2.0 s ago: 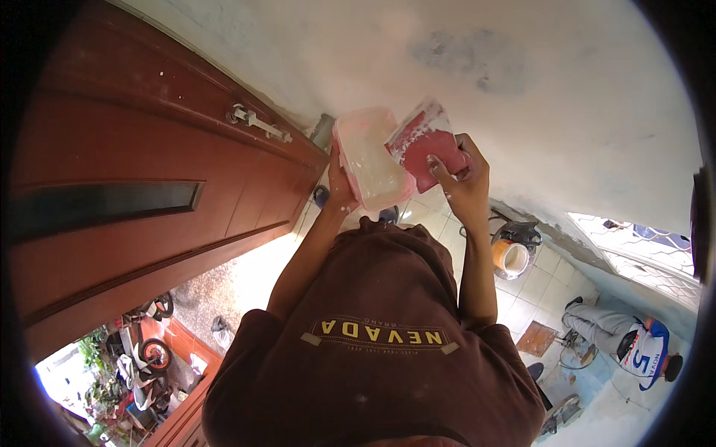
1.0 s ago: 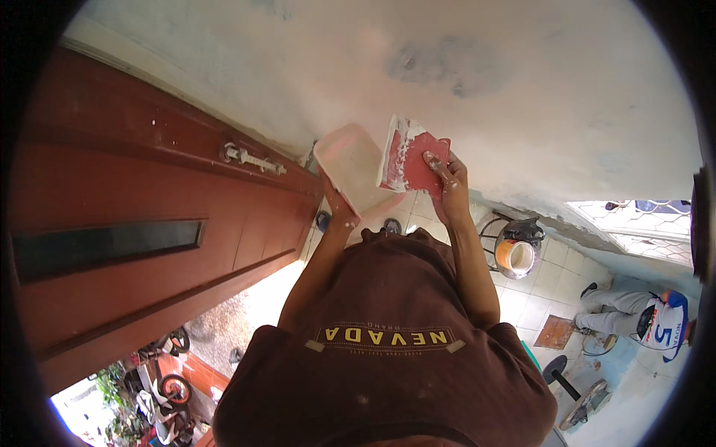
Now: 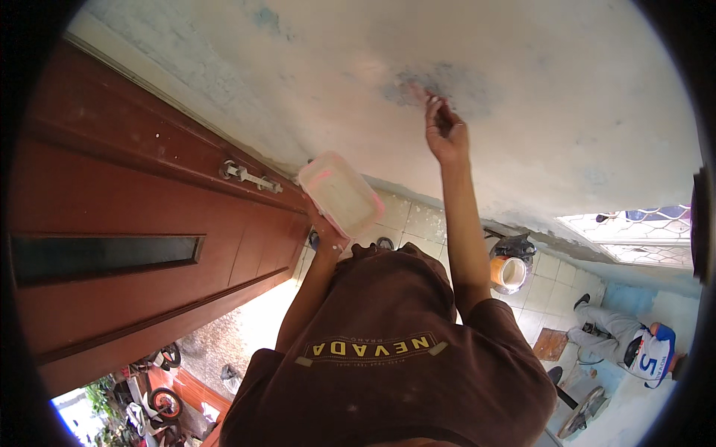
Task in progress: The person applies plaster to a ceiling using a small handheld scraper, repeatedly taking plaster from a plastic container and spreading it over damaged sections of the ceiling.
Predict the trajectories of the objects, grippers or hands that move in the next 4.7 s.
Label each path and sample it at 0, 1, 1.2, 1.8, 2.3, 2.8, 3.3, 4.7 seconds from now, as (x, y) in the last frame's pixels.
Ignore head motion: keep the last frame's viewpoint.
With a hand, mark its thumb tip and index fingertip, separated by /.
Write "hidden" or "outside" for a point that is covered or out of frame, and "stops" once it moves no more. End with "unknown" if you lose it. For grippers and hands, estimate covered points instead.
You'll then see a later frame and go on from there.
pink plastic plaster container: (340, 194) (340, 197) (337, 200) (363, 192) (355, 198) (337, 207) (342, 205) (352, 203)
red plaster scraper: (431, 101) (401, 109) (442, 102) (374, 193) (410, 166) (457, 116) (467, 116) (374, 204)
left hand: (304, 195)/(332, 176) (305, 195)/(331, 177) (303, 201)/(329, 183) (330, 181)/(361, 167) (320, 192)/(347, 177) (306, 205)/(328, 188) (307, 205)/(331, 187) (317, 193)/(351, 178)
right hand: (445, 107)/(438, 99) (420, 113)/(413, 107) (459, 114)/(451, 104) (380, 193)/(381, 183) (426, 172)/(418, 166) (467, 134)/(460, 126) (474, 125)/(475, 125) (379, 196)/(382, 191)

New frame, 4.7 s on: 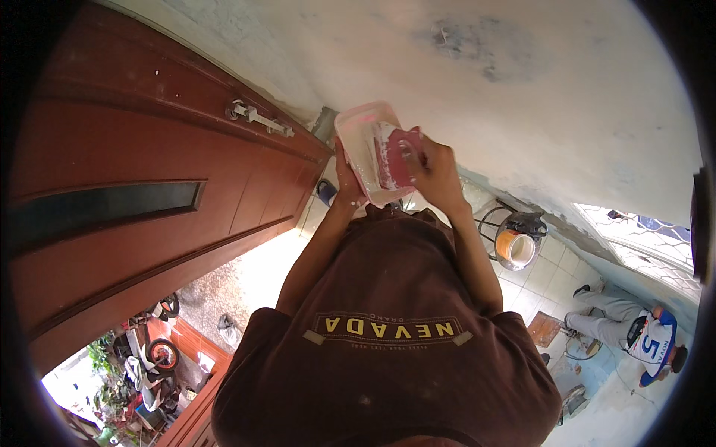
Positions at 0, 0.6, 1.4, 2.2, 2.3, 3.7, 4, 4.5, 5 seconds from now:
pink plastic plaster container: (371, 153) (362, 148) (360, 153) (358, 130) (357, 127) (354, 117) (374, 110) (358, 114) (349, 119)
red plaster scraper: (398, 156) (429, 104) (501, 61) (439, 81) (431, 78) (515, 57) (445, 83) (467, 94) (502, 92)
left hand: (333, 140)/(373, 126) (329, 143)/(358, 130) (321, 150)/(350, 133) (320, 121)/(354, 109) (319, 117)/(355, 106) (317, 104)/(348, 96) (334, 96)/(363, 89) (318, 100)/(350, 92) (311, 103)/(345, 94)
right hand: (405, 149)/(408, 143) (444, 99)/(432, 90) (520, 85)/(516, 74) (462, 90)/(456, 84) (457, 85)/(450, 78) (540, 75)/(529, 67) (474, 91)/(468, 86) (480, 92)/(472, 82) (509, 97)/(503, 90)

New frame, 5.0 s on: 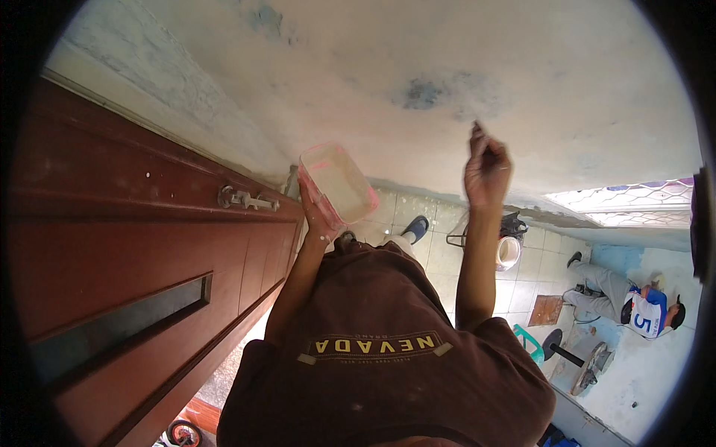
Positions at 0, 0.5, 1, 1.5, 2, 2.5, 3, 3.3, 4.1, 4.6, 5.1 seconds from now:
pink plastic plaster container: (338, 187) (347, 182) (347, 185) (338, 194) (337, 196) (332, 193) (344, 186) (336, 188) (332, 192) (329, 195) (325, 196)
red plaster scraper: (480, 136) (513, 110) (469, 113) (495, 122) (395, 152) (521, 150) (484, 170) (484, 141) (428, 104) (501, 124) (491, 132)
left hand: (298, 178)/(327, 160) (309, 174)/(338, 158) (311, 174)/(336, 158) (308, 183)/(330, 169) (305, 186)/(333, 173) (299, 185)/(326, 170) (312, 175)/(338, 163) (306, 176)/(330, 164) (301, 181)/(331, 171) (298, 184)/(326, 175) (295, 187)/(322, 176)
right hand: (487, 139)/(481, 135) (527, 134)/(517, 124) (499, 125)/(486, 125) (475, 130)/(474, 136) (411, 150)/(401, 150) (531, 167)/(523, 152) (488, 176)/(490, 178) (475, 146)/(486, 143) (406, 119)/(424, 103) (477, 140)/(488, 135) (469, 146)/(482, 137)

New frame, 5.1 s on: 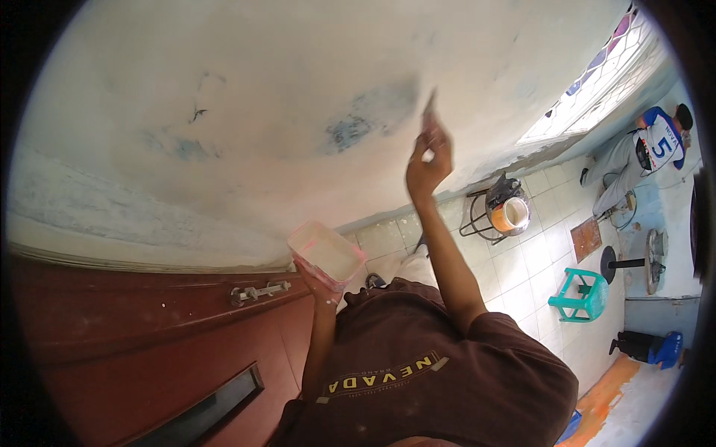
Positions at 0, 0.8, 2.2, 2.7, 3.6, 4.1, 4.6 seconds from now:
red plaster scraper: (430, 113) (442, 100) (414, 113) (407, 151) (365, 178) (392, 142) (394, 135)
right hand: (419, 138)/(425, 123) (434, 118)/(437, 113) (403, 137)/(410, 126) (404, 168)/(407, 155) (372, 171)/(364, 173) (398, 135)/(384, 134) (404, 132)/(391, 132)

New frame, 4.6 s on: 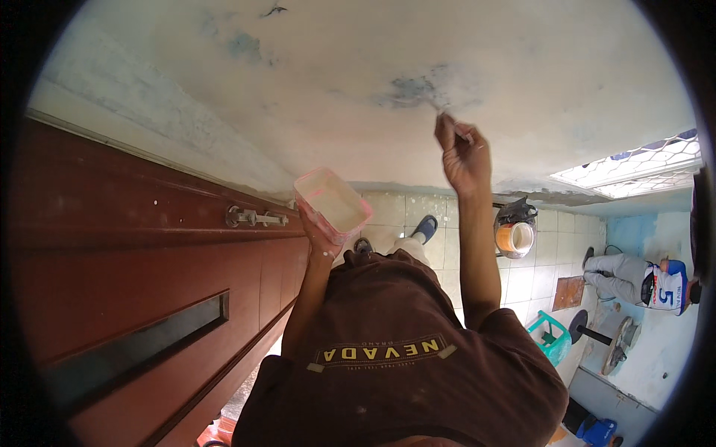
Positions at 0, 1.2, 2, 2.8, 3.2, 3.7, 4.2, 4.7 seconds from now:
pink plastic plaster container: (332, 205) (336, 207) (342, 205) (330, 207) (329, 207) (341, 209) (366, 202) (445, 208)
red plaster scraper: (447, 120) (482, 89) (481, 109) (446, 91) (385, 99) (412, 154) (528, 81) (490, 199)
left hand: (305, 199)/(327, 185) (305, 204)/(330, 187) (309, 199)/(334, 185) (296, 205)/(318, 189) (297, 204)/(321, 187) (310, 203)/(336, 186) (330, 199)/(354, 179) (410, 199)/(434, 181)
right hand: (457, 121)/(446, 116) (498, 110)/(486, 100) (491, 128)/(486, 120) (462, 106)/(449, 98) (415, 107)/(406, 99) (424, 151)/(421, 150) (561, 119)/(540, 95) (496, 207)/(497, 204)

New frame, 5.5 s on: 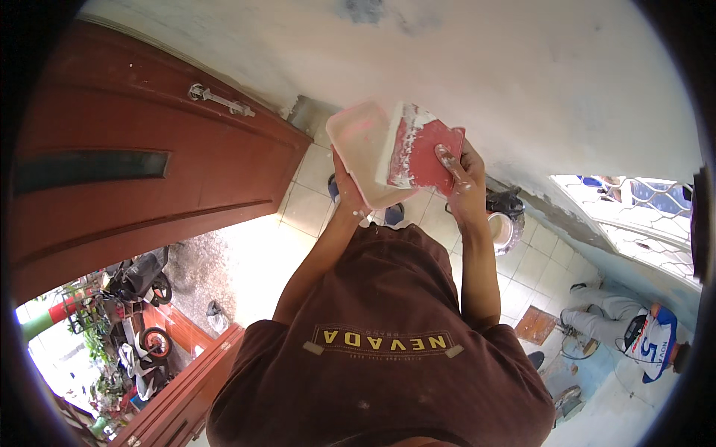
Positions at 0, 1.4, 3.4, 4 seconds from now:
pink plastic plaster container: (369, 155) (300, 72) (293, 72) (293, 77)
red plaster scraper: (423, 150) (385, 18) (379, 42) (373, 47)
left hand: (339, 143)/(377, 125) (270, 62)/(303, 54) stops
right hand: (443, 145)/(433, 143) (410, 19)/(399, 18) (392, 41)/(381, 37) (386, 46)/(381, 44)

